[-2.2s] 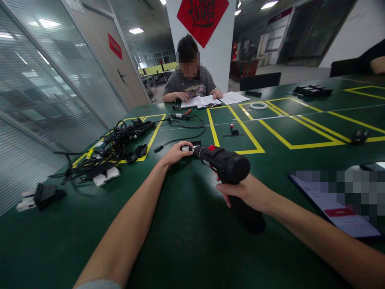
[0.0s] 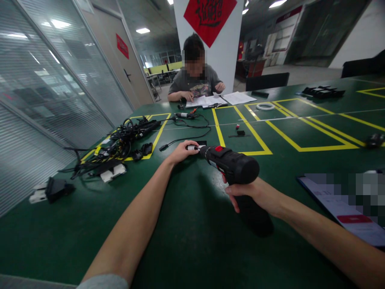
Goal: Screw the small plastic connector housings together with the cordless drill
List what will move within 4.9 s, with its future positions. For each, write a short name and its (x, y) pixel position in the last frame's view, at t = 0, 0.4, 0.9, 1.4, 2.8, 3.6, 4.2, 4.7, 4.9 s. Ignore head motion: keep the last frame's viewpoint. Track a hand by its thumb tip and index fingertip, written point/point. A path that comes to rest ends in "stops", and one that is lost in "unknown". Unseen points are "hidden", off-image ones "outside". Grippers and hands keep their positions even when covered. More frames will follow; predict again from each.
right hand: (224, 191)/(227, 193) (224, 193)/(225, 193) (223, 194)/(225, 192) (223, 195)/(224, 192) (222, 193)/(222, 187) (223, 194)/(224, 191) (223, 194)/(222, 189) (223, 195)/(223, 192) (222, 195)/(224, 193)

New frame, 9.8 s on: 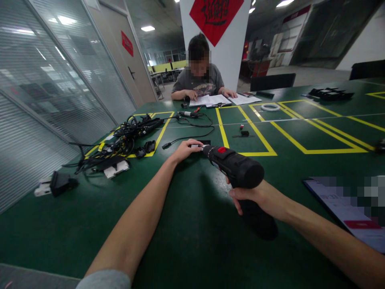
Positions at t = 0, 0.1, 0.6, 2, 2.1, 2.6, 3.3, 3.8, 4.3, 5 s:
black and red cordless drill: (242, 173) (243, 173) (245, 171) (245, 171) (244, 172) (253, 167) (249, 176) (250, 172) (225, 190) (247, 172)
right hand: (227, 195)/(232, 195) (227, 194)/(232, 195) (229, 195)/(235, 198) (228, 192)/(229, 192) (228, 193)/(231, 195) (237, 183)/(241, 192) (231, 190)/(239, 199) (234, 190)/(237, 195) (222, 211)/(219, 194) (233, 192)/(232, 189)

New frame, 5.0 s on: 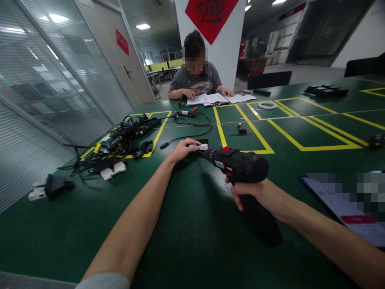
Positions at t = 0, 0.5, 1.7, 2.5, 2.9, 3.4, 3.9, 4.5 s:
right hand: (231, 190)/(230, 188) (228, 190)/(226, 186) (224, 190)/(231, 195) (224, 188)/(224, 186) (227, 191)/(233, 195) (227, 190)/(225, 186) stops

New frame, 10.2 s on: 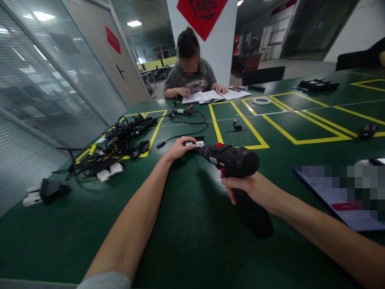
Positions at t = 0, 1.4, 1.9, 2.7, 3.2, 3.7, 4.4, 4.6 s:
black and red cordless drill: (238, 165) (237, 165) (236, 165) (234, 167) (232, 169) (234, 168) (235, 167) (228, 180)
right hand: (221, 183)/(222, 183) (223, 184)/(223, 184) (222, 184)/(223, 184) (220, 186)/(224, 189) (219, 187)/(221, 188) (220, 186)/(223, 189) (220, 184)/(223, 187) (217, 197)/(221, 196)

